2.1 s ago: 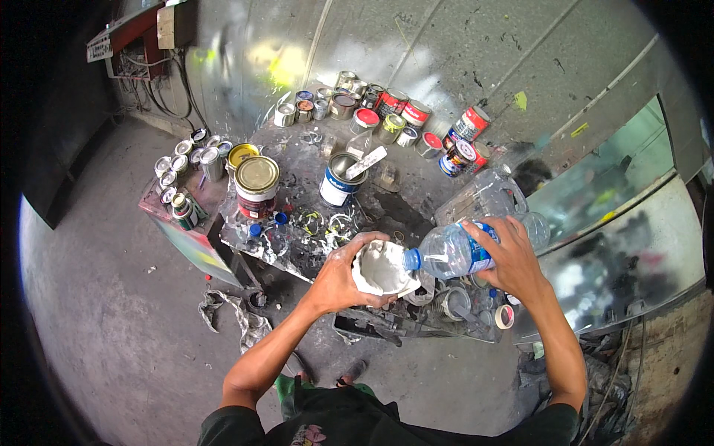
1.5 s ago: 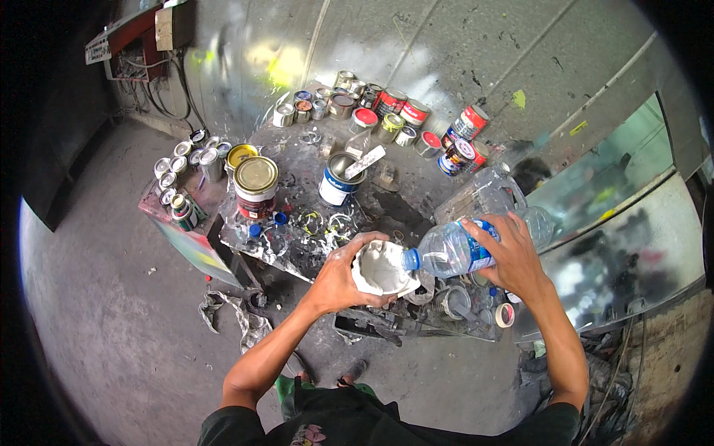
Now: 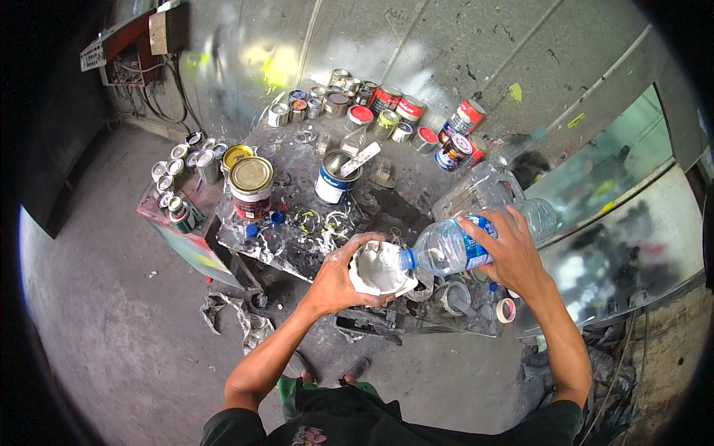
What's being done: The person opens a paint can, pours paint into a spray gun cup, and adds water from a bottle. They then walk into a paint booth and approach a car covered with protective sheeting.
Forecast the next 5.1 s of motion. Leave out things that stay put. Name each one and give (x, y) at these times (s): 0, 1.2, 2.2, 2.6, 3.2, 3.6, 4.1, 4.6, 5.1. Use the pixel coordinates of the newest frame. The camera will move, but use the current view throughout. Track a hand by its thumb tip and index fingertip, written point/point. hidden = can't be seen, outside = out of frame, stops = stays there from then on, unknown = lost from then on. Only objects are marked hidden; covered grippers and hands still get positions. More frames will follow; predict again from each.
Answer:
clear plastic bottle with blue label: (477, 240) (451, 208) stops
white straining cloth: (379, 269) (339, 266) (405, 333) (431, 348) (436, 330) (426, 335) (357, 311) (295, 213) (308, 237)
metal spray gun with cup: (382, 293) (340, 294) (396, 367) (404, 383) (417, 374) (415, 363) (405, 355) (420, 338) (447, 352)
left hand: (385, 299)/(382, 241) (350, 295)/(330, 235) (395, 375)/(395, 294) (420, 387)/(441, 376) (428, 312)/(431, 307) (420, 348)/(430, 329) (350, 308)/(352, 285) (295, 218)/(296, 201) (375, 263)/(380, 241)
right hand: (481, 266)/(461, 219) (435, 214)/(474, 208) (382, 386)/(374, 362) (404, 400)/(396, 378) (420, 405)/(419, 384) (418, 399)/(414, 377) (401, 388)/(399, 366) (402, 372)/(406, 349) (420, 378)/(430, 357)

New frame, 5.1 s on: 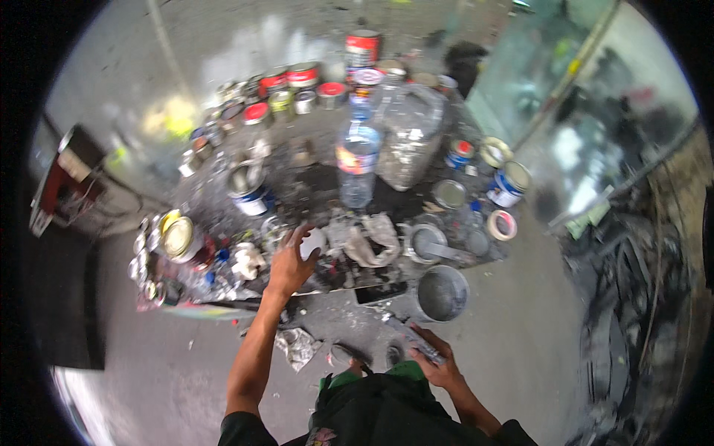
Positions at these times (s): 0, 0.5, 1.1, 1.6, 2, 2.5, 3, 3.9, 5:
metal spray gun with cup: (431, 312) (497, 317) (535, 295) (558, 261) (574, 230) (574, 193) (568, 158) (528, 100) (482, 29)
round metal spray gun cup lid: (477, 243) (477, 243) (454, 238) (585, 214) (595, 180) (591, 149) (580, 126) (532, 79) (481, 25)
left hand: (315, 252)/(309, 228) (481, 248)/(479, 216) (468, 252)/(465, 213) (586, 228)/(595, 197) (598, 193)/(601, 168) (593, 160)/(593, 134) (585, 135)/(578, 114) (536, 83)/(529, 72) (455, 47)/(445, 51)
right hand: (410, 351)/(412, 325) (483, 346)/(487, 326) (529, 322)/(533, 303) (550, 281)/(551, 266) (566, 244)/(566, 232) (570, 206)/(568, 197) (570, 171)/(567, 162) (529, 105)/(525, 100) (485, 34)/(482, 33)

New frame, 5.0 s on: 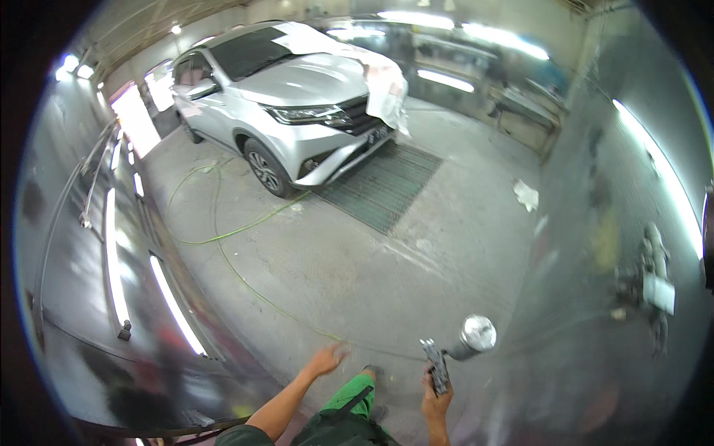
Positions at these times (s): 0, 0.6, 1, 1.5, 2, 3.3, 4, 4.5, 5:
metal spray gun with cup: (455, 351) (522, 238) (540, 192) (527, 151) (512, 123) (511, 87) (499, 91) (491, 111) hidden
round metal spray gun cup lid: (479, 332) (534, 229) (549, 187) (537, 147) (518, 119) (513, 85) (504, 91) (497, 110) hidden
green air hose: (218, 239) (218, 239) (218, 239) (218, 239) (218, 239) (218, 239) (218, 239) (218, 239) (424, 112)
left hand: (348, 352)/(343, 341) (377, 269)/(372, 273) (401, 253)/(397, 258) (417, 212)/(412, 219) (500, 110)/(500, 110) (505, 82)/(502, 81) (465, 110)/(463, 111) (473, 125)/(473, 125) (474, 130)/(474, 130)
right hand: (427, 377)/(434, 365) (502, 266)/(507, 267) (522, 198)/(525, 203) (516, 155)/(518, 157) (508, 126)/(509, 127) (510, 89)/(510, 88) (493, 90)/(495, 92) (485, 110)/(486, 112) (486, 108)/(487, 110)

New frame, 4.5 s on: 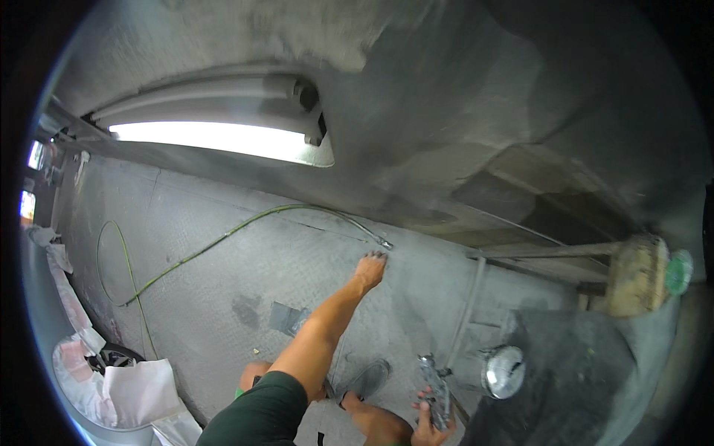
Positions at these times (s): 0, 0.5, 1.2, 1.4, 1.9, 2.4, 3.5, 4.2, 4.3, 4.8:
green air hose: (212, 244) (184, 266) hidden hidden hidden hidden hidden hidden hidden hidden
left hand: (380, 266)/(383, 256) (389, 258)/(389, 253) (483, 406)/(496, 389) outside unknown
right hand: (425, 403)/(433, 391) (441, 363)/(447, 359) outside unknown

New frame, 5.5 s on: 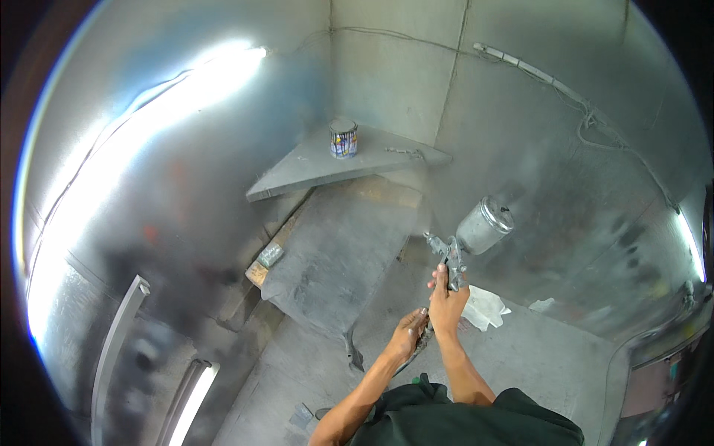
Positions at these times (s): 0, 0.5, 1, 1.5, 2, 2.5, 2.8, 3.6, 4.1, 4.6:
metal spray gun with cup: (465, 242) (475, 241) (466, 247) hidden hidden hidden (331, 245) (288, 266) (261, 275) (264, 270)
round metal spray gun cup lid: (499, 214) (506, 215) (495, 219) hidden hidden hidden (332, 215) (277, 255) (249, 264) (251, 261)
green air hose: (407, 362) (424, 355) (425, 353) outside outside outside outside outside stops
left hand: (424, 310)/(435, 314) (437, 306)/(444, 312) (432, 312)/(440, 316) (411, 326)/(412, 324) (359, 335)/(365, 336) (335, 353)/(338, 348) (333, 364)/(335, 358) (310, 428)/(311, 434) (325, 425)/(331, 429) (329, 421)/(336, 424)
right hand: (442, 267)/(439, 269) (453, 266)/(452, 261) (448, 269)/(448, 261) (401, 274)/(399, 278) (307, 305)/(312, 302) (294, 306)/(298, 301) (313, 273)/(318, 270) (304, 276)/(300, 274) (278, 279)/(271, 276) (281, 272)/(276, 272)

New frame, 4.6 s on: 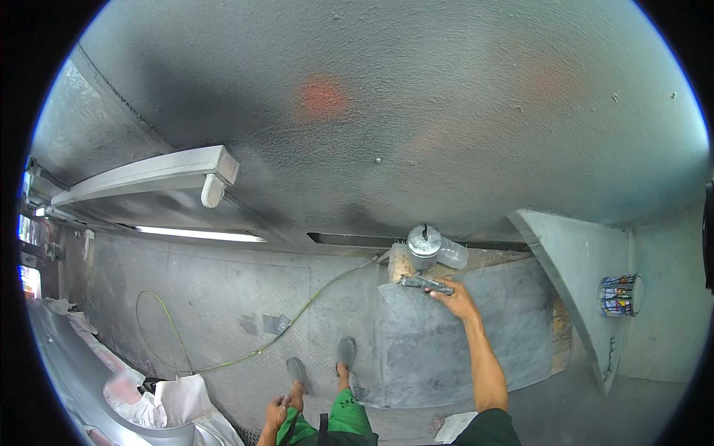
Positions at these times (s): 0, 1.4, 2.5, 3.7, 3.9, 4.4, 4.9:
round metal spray gun cup lid: (424, 239) (438, 237) hidden hidden hidden hidden hidden
left hand: (288, 397)/(289, 398) (296, 391)/(297, 392) (228, 423)/(226, 419) (145, 345)/(147, 346) (118, 335)/(120, 334) (120, 314)/(123, 318) (106, 300)/(109, 302)
right hand: (432, 295)/(429, 285) (448, 299)/(456, 275) (294, 363)/(299, 362) (130, 255)/(131, 256) (142, 245)/(145, 245) (105, 240)/(107, 241) (83, 247)/(85, 246)

